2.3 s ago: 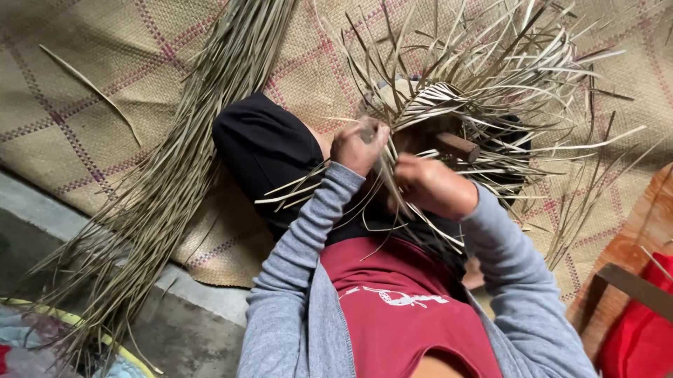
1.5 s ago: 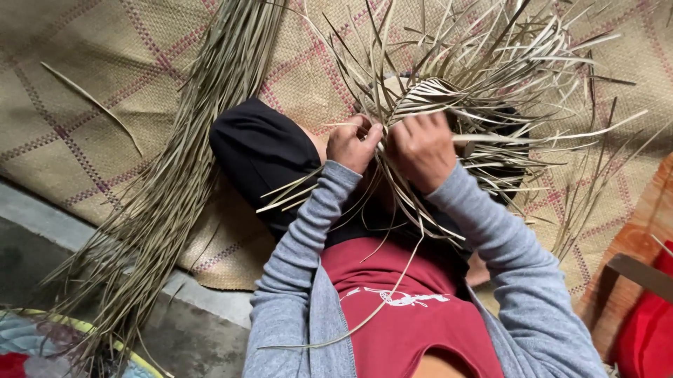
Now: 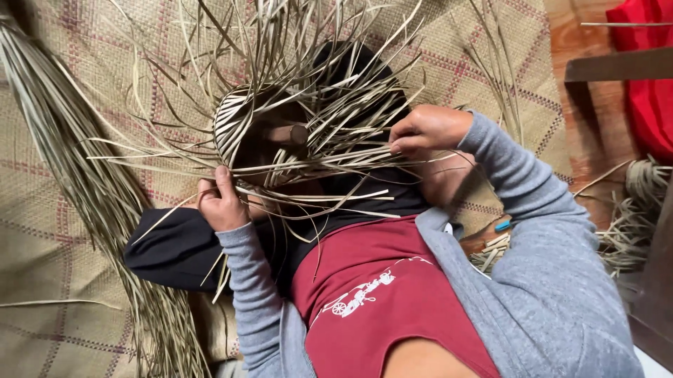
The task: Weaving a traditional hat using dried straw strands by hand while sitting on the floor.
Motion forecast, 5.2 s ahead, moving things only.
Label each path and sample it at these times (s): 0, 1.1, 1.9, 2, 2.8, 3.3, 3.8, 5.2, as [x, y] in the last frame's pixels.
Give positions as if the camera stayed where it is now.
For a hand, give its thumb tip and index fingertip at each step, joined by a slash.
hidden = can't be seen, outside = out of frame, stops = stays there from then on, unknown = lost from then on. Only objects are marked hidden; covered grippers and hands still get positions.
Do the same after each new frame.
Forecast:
left hand: [222, 166]/[226, 180] [382, 180]/[386, 170] [384, 174]/[385, 174] [380, 173]/[381, 172] [411, 157]/[404, 155] [413, 166]/[407, 164] [404, 182]/[400, 183] outside
right hand: [393, 148]/[395, 151] [409, 162]/[419, 158] [468, 114]/[459, 112] [504, 83]/[496, 80] [426, 154]/[421, 145] [417, 147]/[415, 152] [393, 146]/[392, 156] [352, 108]/[346, 111]

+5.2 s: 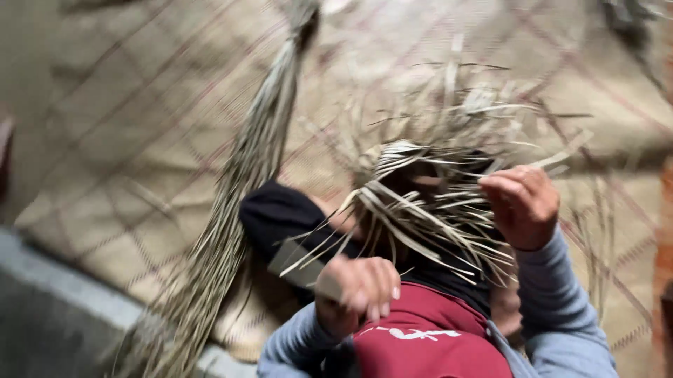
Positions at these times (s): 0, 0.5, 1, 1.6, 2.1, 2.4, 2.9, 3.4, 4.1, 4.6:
short thin straw piece: hidden hidden [194, 215] [174, 227] [186, 228] [194, 229] stops
left hand: [354, 304]/[356, 303] outside [231, 223]/[233, 227] [199, 235]/[200, 234] [225, 232]/[220, 235] [321, 206]/[315, 197] [387, 196]/[386, 198] [394, 195]/[391, 197] [396, 192]/[390, 198] [379, 211]/[379, 206]
right hand: [485, 183]/[484, 180] [444, 174]/[442, 169] [459, 175]/[455, 171] [467, 175]/[468, 171] [461, 174]/[452, 170] [428, 185]/[422, 186] [389, 219]/[391, 213] [387, 205]/[389, 179] [367, 219]/[364, 217] [356, 253]/[362, 255]

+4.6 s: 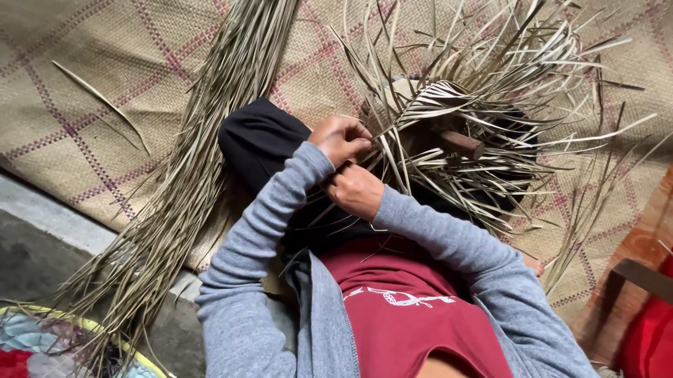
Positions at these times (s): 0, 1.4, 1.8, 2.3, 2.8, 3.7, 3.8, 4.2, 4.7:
left hand: [370, 145]/[370, 139] [370, 132]/[370, 132] [369, 135]/[369, 131] [371, 135]/[367, 135] [374, 131]/[372, 134] [382, 133]/[381, 130] [382, 131]/[379, 129] [383, 130]/[379, 130] [378, 130]/[374, 131]
right hand: [334, 188]/[339, 191] [377, 144]/[376, 138] [374, 101]/[371, 104] [382, 139]/[378, 133] [385, 153]/[378, 141] [388, 152]/[382, 143] [391, 143]/[383, 135] [394, 147]/[389, 139] [389, 112]/[392, 100]

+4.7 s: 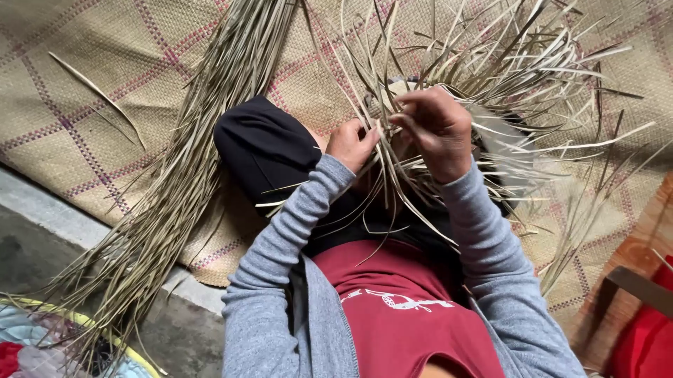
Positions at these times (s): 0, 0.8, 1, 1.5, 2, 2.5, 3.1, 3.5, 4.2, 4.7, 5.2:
left hand: [377, 131]/[373, 131] [389, 130]/[386, 128] [384, 128]/[382, 127] [380, 129]/[383, 128] [386, 130]/[385, 129] [386, 132]/[378, 128] [385, 130]/[381, 129] [387, 130]/[377, 131] [394, 131]/[387, 125] [391, 124]/[379, 135] [392, 126]/[380, 131]
right hand: [390, 114]/[394, 101] [394, 153]/[386, 144] [405, 127]/[398, 121] [381, 98]/[385, 102] [382, 103]/[384, 91] [396, 100]/[415, 68] [382, 93]/[389, 89] [409, 190]/[405, 188] [410, 120]/[415, 129] [445, 6]/[447, 18] outside

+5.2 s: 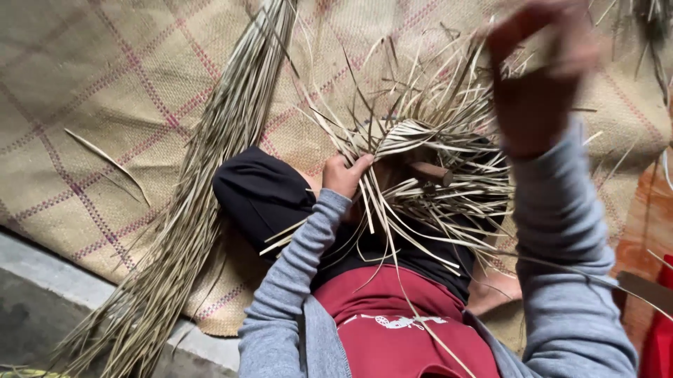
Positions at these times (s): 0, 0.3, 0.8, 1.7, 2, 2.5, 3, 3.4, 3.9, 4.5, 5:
left hand: [374, 156]/[365, 162] [366, 156]/[362, 160] [371, 154]/[365, 155] [374, 162]/[366, 158] [375, 159]/[370, 159] [363, 150]/[359, 162] [352, 168]/[349, 165] [349, 165]/[344, 162] [352, 163]/[352, 159] [351, 164]/[354, 164] [351, 164]/[355, 164]
right hand: [489, 28]/[506, 19] [375, 145]/[378, 146] [359, 208]/[354, 199] [376, 158]/[369, 146] [371, 169]/[375, 160] [314, 211]/[312, 207] [313, 201]/[316, 213] [343, 219]/[333, 218] [365, 175]/[353, 157] [376, 186]/[372, 147] [366, 164]/[363, 161]

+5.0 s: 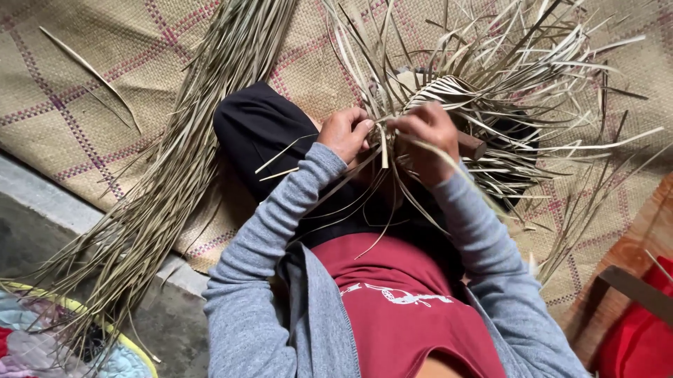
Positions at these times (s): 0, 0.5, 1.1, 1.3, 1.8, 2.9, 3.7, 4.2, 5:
left hand: [370, 125]/[374, 126] [371, 127]/[373, 126] [368, 130]/[364, 129] [370, 128]/[376, 124] [369, 129]/[378, 122] [383, 124]/[382, 128] [381, 127]/[376, 128] [382, 124]/[380, 126] [385, 123]/[379, 94]
right hand: [390, 127]/[388, 123] [378, 121]/[396, 104] [375, 127]/[382, 125] [383, 148]/[375, 140] [380, 121]/[377, 121] [394, 146]/[388, 135] [387, 128]/[392, 127] [392, 148]/[386, 139] [397, 127]/[397, 121]

